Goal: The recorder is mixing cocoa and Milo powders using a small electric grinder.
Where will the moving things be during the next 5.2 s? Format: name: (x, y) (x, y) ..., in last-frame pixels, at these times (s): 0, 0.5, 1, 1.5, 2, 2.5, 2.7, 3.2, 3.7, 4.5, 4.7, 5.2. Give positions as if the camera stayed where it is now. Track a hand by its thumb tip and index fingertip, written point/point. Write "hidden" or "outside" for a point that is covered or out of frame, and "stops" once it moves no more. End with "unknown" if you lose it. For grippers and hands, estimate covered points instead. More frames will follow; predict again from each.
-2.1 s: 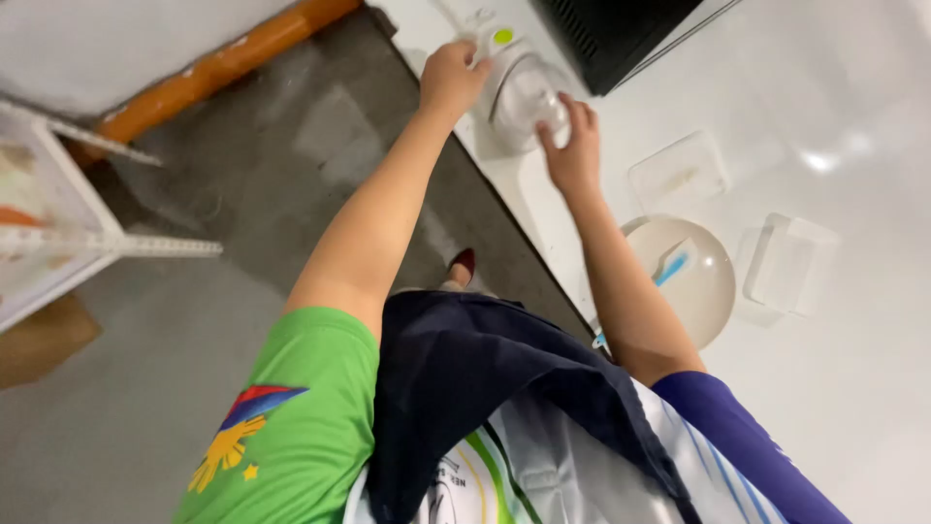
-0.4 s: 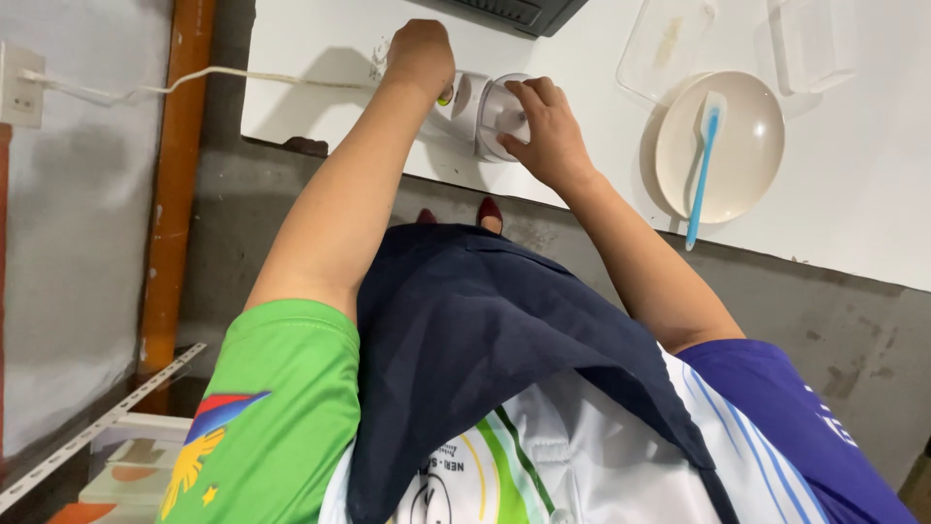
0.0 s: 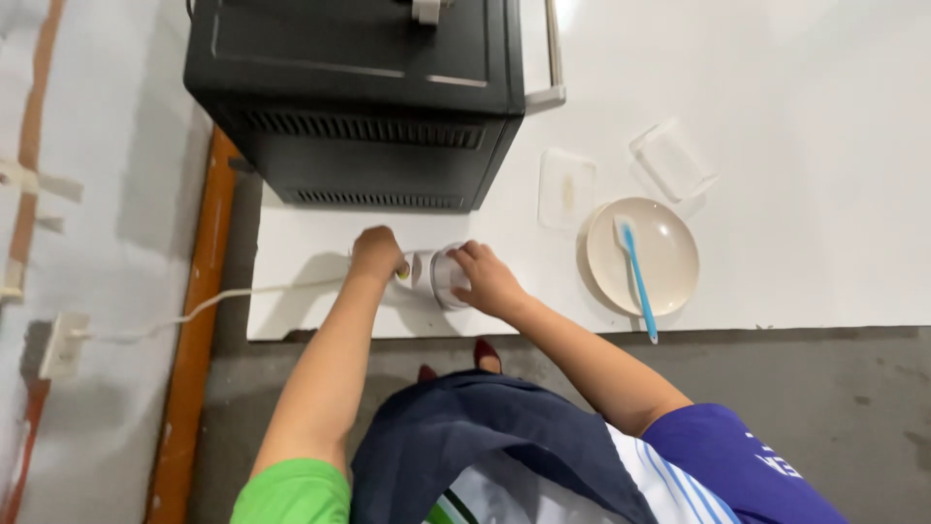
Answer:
clear round grinder lid: (455, 277) (454, 281) (430, 293) (406, 304) (407, 299) (408, 300) (408, 298) (416, 295) (454, 289) (476, 278) (482, 277) (470, 277)
left hand: (401, 274)/(388, 259) (402, 270)/(392, 264) (405, 265)/(395, 250) (412, 235)/(410, 235) (421, 241)/(418, 234) (413, 248)/(411, 239) (415, 242)/(413, 239) (412, 241)/(413, 240) (403, 272)/(398, 266) (410, 265)/(407, 252) (410, 266)/(407, 250) (410, 260)/(400, 258)

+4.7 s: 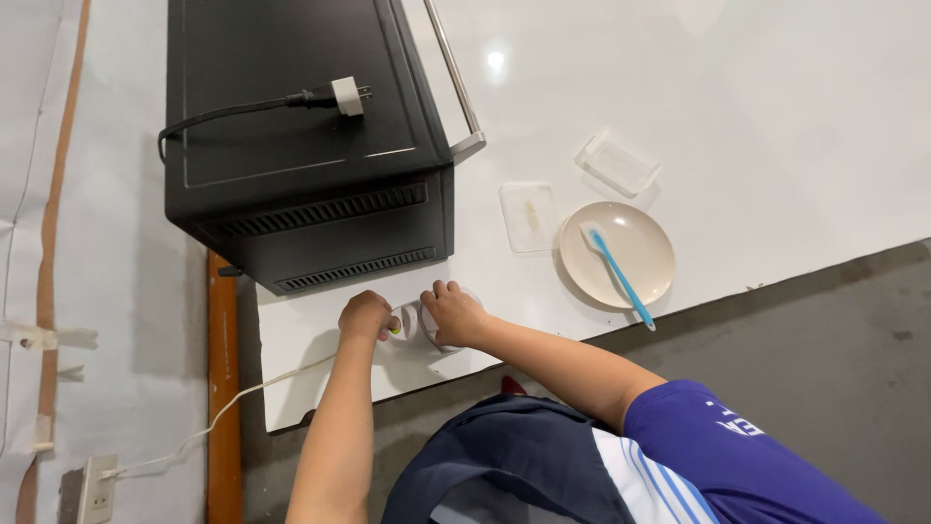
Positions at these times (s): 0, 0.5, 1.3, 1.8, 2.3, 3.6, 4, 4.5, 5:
clear round grinder lid: (442, 319) (441, 319) (440, 319) (441, 321) (441, 311) (516, 306) stops
clear plastic grinder cup: (433, 322) (432, 322) (431, 329) (433, 331) (433, 331) (436, 319) (437, 321) (438, 314) (516, 253)
grinder blade with white shaft: hidden hidden hidden hidden hidden (439, 323) (439, 323) (443, 314) (519, 250)
left hand: (393, 329)/(388, 315) (394, 323)/(385, 324) (393, 327)/(378, 317) (424, 363)/(406, 303) (424, 357)/(407, 303) (427, 356)/(407, 302) (426, 355)/(409, 302) (428, 352)/(407, 300) (430, 350)/(406, 294)
right hand: (441, 335)/(428, 298) (444, 337)/(426, 294) (441, 336)/(422, 297) (447, 336)/(419, 306) (461, 326)/(428, 325) (447, 350)/(426, 288) (457, 350)/(422, 296) (458, 342)/(423, 285) (530, 282)/(525, 220)

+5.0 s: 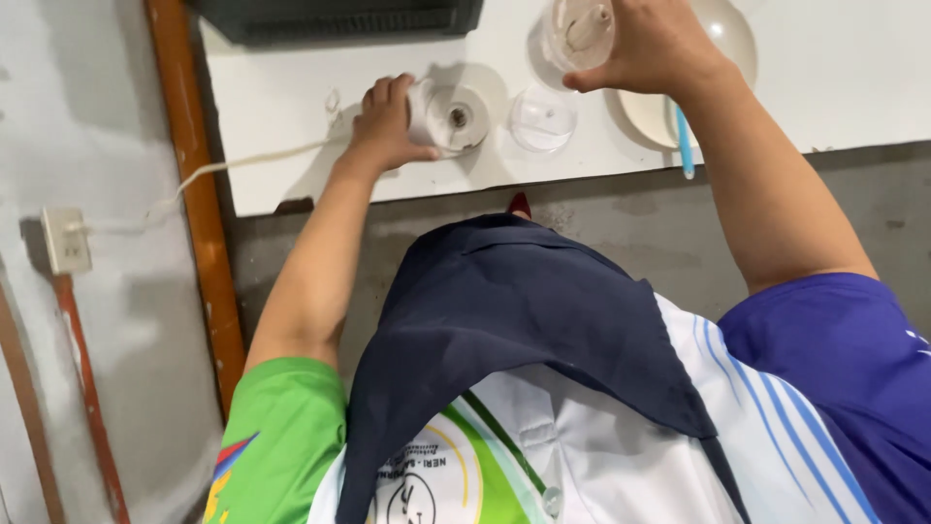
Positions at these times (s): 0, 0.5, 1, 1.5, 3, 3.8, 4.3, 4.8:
clear plastic grinder cup: (580, 33) (698, 15) outside outside outside outside outside outside
grinder blade with white shaft: (585, 31) (703, 16) outside outside outside outside outside outside
left hand: (433, 155)/(411, 73) (668, 38)/(610, 23) outside outside outside outside outside outside
right hand: (584, 85)/outside (676, 68)/outside outside outside outside outside outside outside

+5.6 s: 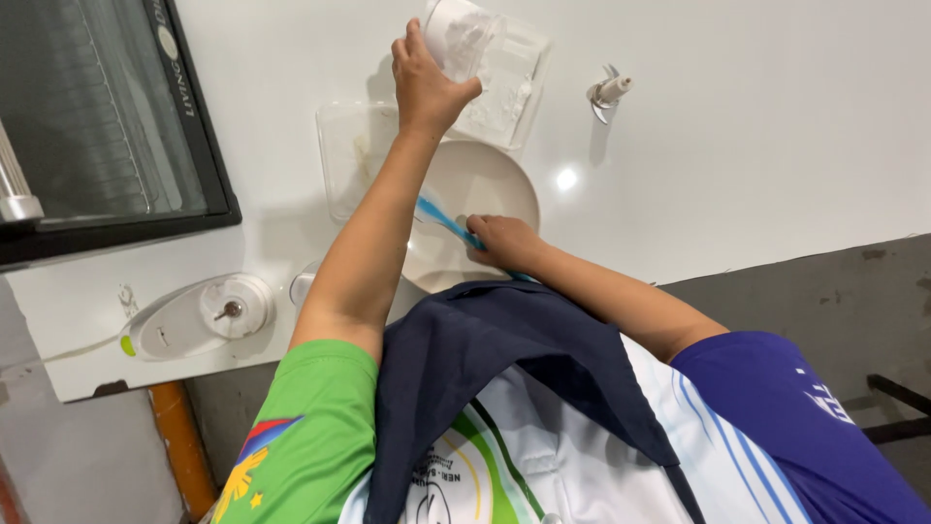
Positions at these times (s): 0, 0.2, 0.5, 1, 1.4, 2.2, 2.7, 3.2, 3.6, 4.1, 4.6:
clear plastic grinder cup: (460, 35) (463, 42) (467, 46) (474, 47) (476, 51) (478, 53) (474, 45) (475, 45) (468, 43) (461, 37) (479, 48)
blue spatula: (458, 230) (467, 221) (559, 153) (534, 82) (539, 75) (539, 76) (536, 76) (531, 95) (545, 97) (550, 80) (537, 84)
left hand: (471, 85)/(410, 20) (475, 90)/(415, 22) (477, 91)/(419, 19) (482, 95)/(427, 22) (485, 95)/(435, 19) (488, 100)/(441, 20) (488, 93)/(436, 16) (483, 95)/(433, 17) (482, 91)/(427, 14) (477, 87)/(416, 13) (486, 99)/(440, 18)
right hand: (471, 253)/(474, 234) (492, 239)/(487, 221) (581, 181)/(585, 168) (547, 103)/(552, 94) (550, 89)/(551, 86) (551, 92)/(549, 88) (546, 91)/(545, 86) (543, 107)/(538, 95) (557, 109)/(555, 103) (562, 97)/(563, 85) (546, 98)/(536, 80)

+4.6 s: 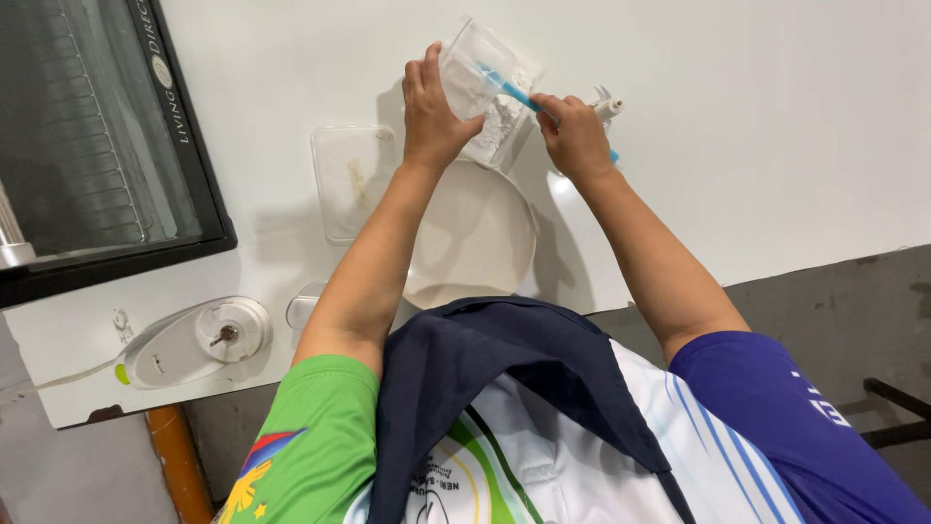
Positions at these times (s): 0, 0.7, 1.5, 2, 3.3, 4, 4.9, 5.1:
clear plastic grinder cup: (474, 70) (473, 68) (474, 66) (468, 68) (481, 65) (421, 59) (402, 75) (401, 74)
blue spatula: (532, 105) (530, 110) (525, 118) (539, 110) (550, 112) (565, 131) (547, 128) (542, 146)
left hand: (482, 119)/(435, 42) (481, 118)/(434, 39) (480, 117)/(433, 39) (478, 118)/(426, 40) (478, 118)/(444, 37) (399, 90)/(377, 75) (375, 107)/(388, 110) (376, 107)/(389, 110)
right hand: (541, 118)/(531, 100) (540, 126)/(531, 108) (536, 130)/(522, 112) (552, 124)/(534, 104) (554, 113)/(532, 103) (574, 144)/(562, 126) (563, 145)/(549, 130) (555, 159)/(541, 144)

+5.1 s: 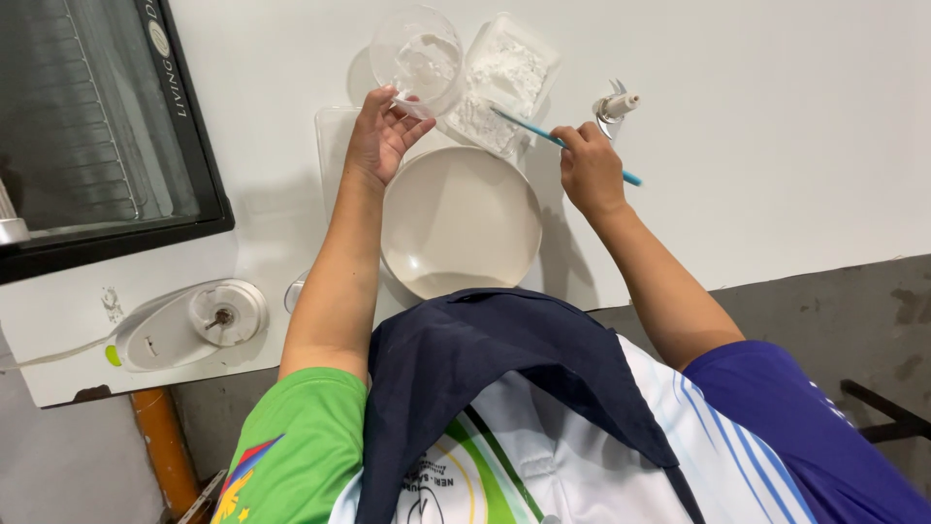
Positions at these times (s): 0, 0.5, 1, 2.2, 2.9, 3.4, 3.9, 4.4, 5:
clear plastic grinder cup: (416, 57) (419, 66) (425, 64) (442, 68) (493, 48) (517, 44) (521, 41) (511, 41) (517, 48)
blue spatula: (556, 140) (567, 116) (570, 103) (566, 136) (564, 88) (569, 86) (551, 111) (563, 95) (566, 122)
left hand: (389, 90)/(401, 94) (390, 90)/(403, 95) (397, 92)/(411, 101) (441, 98)/(388, 56) (498, 102)/(451, 20) (508, 107)/(481, 30) (508, 107)/(481, 35) (501, 104)/(473, 33) (501, 110)/(482, 42)
right hand: (568, 153)/(555, 137) (579, 129)/(566, 113) (587, 119)/(576, 102) (576, 147)/(565, 131) (575, 101)/(563, 84) (578, 103)/(575, 83) (551, 124)/(543, 106) (570, 109)/(564, 85) (573, 137)/(563, 120)

